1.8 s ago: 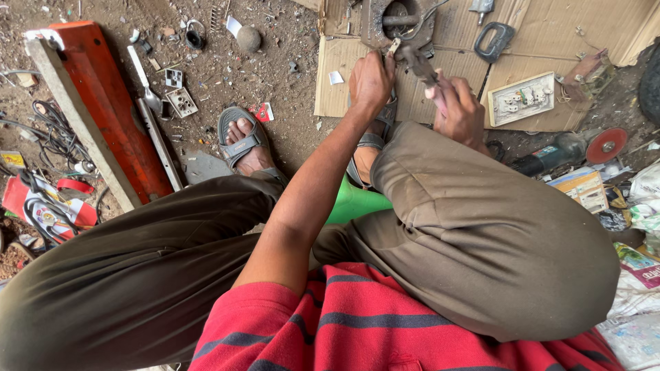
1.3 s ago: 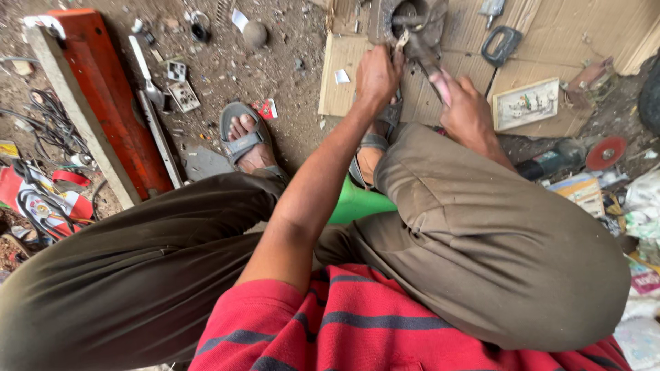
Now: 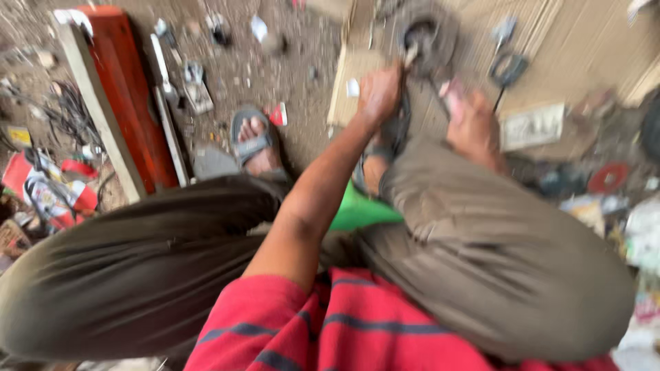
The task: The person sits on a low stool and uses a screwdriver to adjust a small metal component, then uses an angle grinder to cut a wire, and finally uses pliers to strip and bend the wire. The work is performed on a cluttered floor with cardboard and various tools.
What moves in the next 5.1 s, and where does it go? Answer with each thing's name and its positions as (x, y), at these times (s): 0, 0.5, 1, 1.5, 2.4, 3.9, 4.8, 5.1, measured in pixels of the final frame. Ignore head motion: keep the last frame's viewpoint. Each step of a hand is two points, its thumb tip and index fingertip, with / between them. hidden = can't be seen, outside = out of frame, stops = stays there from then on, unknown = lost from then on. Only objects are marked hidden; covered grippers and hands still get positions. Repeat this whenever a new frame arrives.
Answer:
pliers with pink handles: (445, 89) (456, 78) (459, 77) (438, 92) (551, 76) (500, 105) (472, 130) (495, 95)
small metal component with wires: (410, 56) (404, 50) (407, 42) (396, 57) (363, 94) (329, 124) (353, 110) (341, 85)
left hand: (401, 64)/(394, 64) (399, 67)/(391, 66) (400, 60)/(394, 56) (397, 67)/(387, 60) (364, 109)/(337, 64) (276, 92)/(323, 120) (302, 55)/(335, 104) (293, 59)/(316, 51)
right hand: (455, 103)/(447, 80) (455, 104)/(446, 85) (462, 112)/(458, 105) (449, 122)/(445, 90) (548, 121)/(576, 82) (502, 152)/(568, 129) (490, 172)/(502, 158) (521, 144)/(569, 145)

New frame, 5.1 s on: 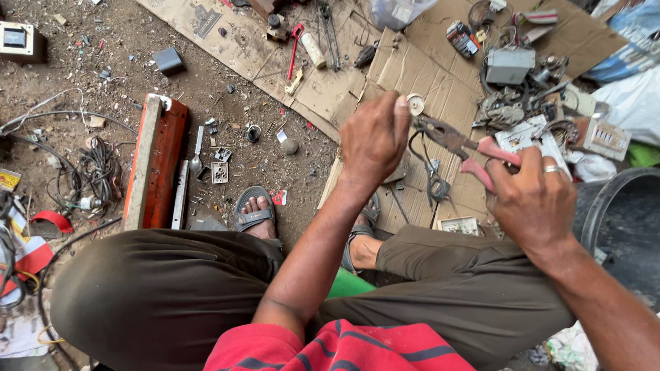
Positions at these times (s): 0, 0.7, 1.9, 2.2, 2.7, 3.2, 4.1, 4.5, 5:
pliers with pink handles: (466, 148) (459, 173) (530, 161) (529, 179) (513, 185) (510, 184) (521, 187) (518, 187) (500, 196)
small metal component with wires: (412, 121) (413, 138) (436, 120) (464, 122) (484, 139) (485, 142) (475, 146) (461, 151) (453, 161)
left hand: (407, 100)/(397, 111) (422, 112)/(401, 124) (441, 139)/(427, 126) (453, 152)/(451, 126) (461, 163)/(468, 143) (462, 163)/(468, 145) (446, 149)/(459, 139) (470, 161)/(461, 118) (439, 140)/(440, 161)
right hand: (479, 171)/(498, 171) (472, 205)/(461, 182) (522, 184)/(548, 155) (513, 198)/(524, 184) (502, 215)/(492, 185) (500, 213)/(492, 185) (513, 211)/(516, 208) (511, 211)/(513, 202) (500, 227)/(493, 214)

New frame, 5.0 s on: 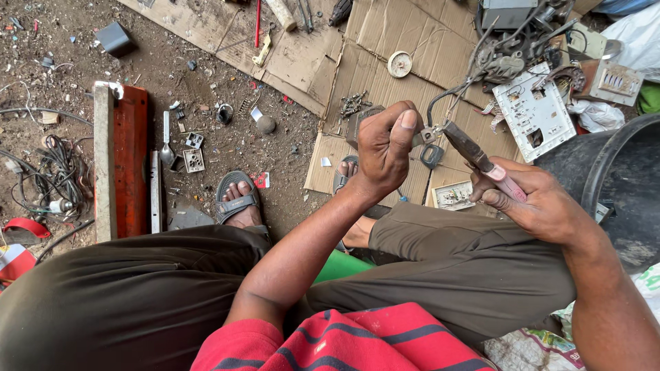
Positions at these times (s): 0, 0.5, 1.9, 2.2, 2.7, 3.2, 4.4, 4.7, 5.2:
pliers with pink handles: (485, 164) (479, 168) (476, 173) (474, 166) (473, 143) (459, 157) (454, 139) (447, 140) (454, 129)
small metal component with wires: (427, 135) (413, 142) (414, 149) (414, 140) (412, 127) (411, 133) (400, 119) (400, 115) (401, 109)
left hand: (408, 113)/(413, 135) (388, 117)/(399, 143) (388, 127)/(397, 143) (398, 128)/(401, 140) (391, 98)/(401, 127) (392, 108)/(392, 132) (387, 89)/(393, 117) (400, 97)/(389, 114) (383, 92)/(388, 105)
right hand: (485, 197)/(478, 183) (480, 200)/(467, 178) (479, 208)/(462, 183) (475, 194)/(475, 178) (481, 163)/(484, 160) (467, 189)/(473, 204) (464, 166)/(460, 161) (465, 160)/(477, 159) (459, 157)/(455, 139)

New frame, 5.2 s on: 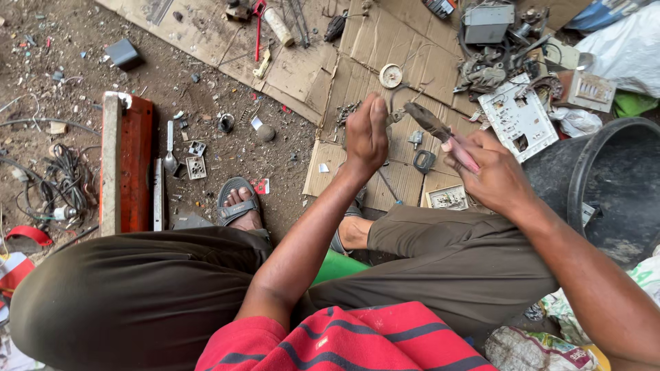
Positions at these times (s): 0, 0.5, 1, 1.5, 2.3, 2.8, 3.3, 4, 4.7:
pliers with pink handles: (443, 136) (476, 132) (430, 110) (420, 130) (450, 170) (428, 170) (431, 171) (433, 184) (431, 182)
small metal component with wires: (394, 117) (406, 114) (332, 99) (358, 119) (369, 114) (387, 122) (399, 124) (404, 136) (398, 129)
left hand: (377, 102)/(381, 114) (397, 129)/(398, 125) (313, 91)/(333, 105) (332, 94)/(349, 120) (350, 94)/(363, 124) (349, 96)/(379, 123) (372, 107)/(389, 131) (384, 113)/(395, 131) (389, 126)/(386, 129)
right hand: (449, 162)/(445, 145) (461, 165)/(454, 170) (437, 133)/(440, 123) (426, 151)/(424, 147) (459, 217)/(432, 205) (420, 198)/(416, 177) (419, 199)/(417, 179) (419, 211)/(427, 205) (431, 220)/(438, 230)

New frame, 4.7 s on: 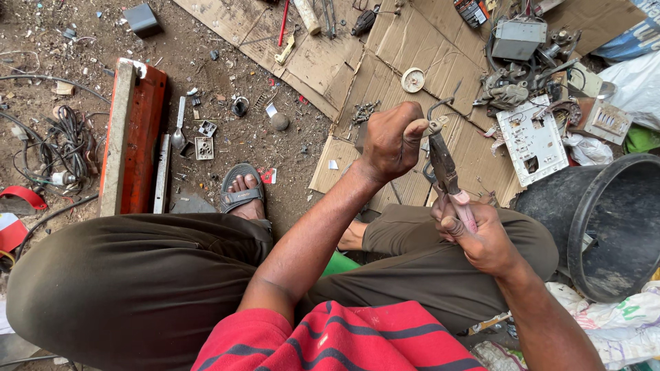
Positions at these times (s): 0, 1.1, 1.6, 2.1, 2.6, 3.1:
pliers with pink handles: (452, 183) (450, 171) (449, 172) (479, 168) (567, 155) (474, 118)
small metal component with wires: (431, 126) (420, 118) (425, 121) (411, 122) (427, 147) (419, 140)
left hand: (424, 121)/(418, 123) (403, 97)/(418, 121) (415, 101)/(419, 114) (406, 117)/(398, 125) (417, 155)/(398, 134) (406, 96)/(405, 141)
right hand: (446, 223)/(450, 233) (434, 200)/(430, 190) (438, 206)/(435, 211) (458, 201)/(454, 204) (516, 175)/(546, 137) (455, 150)/(456, 130)

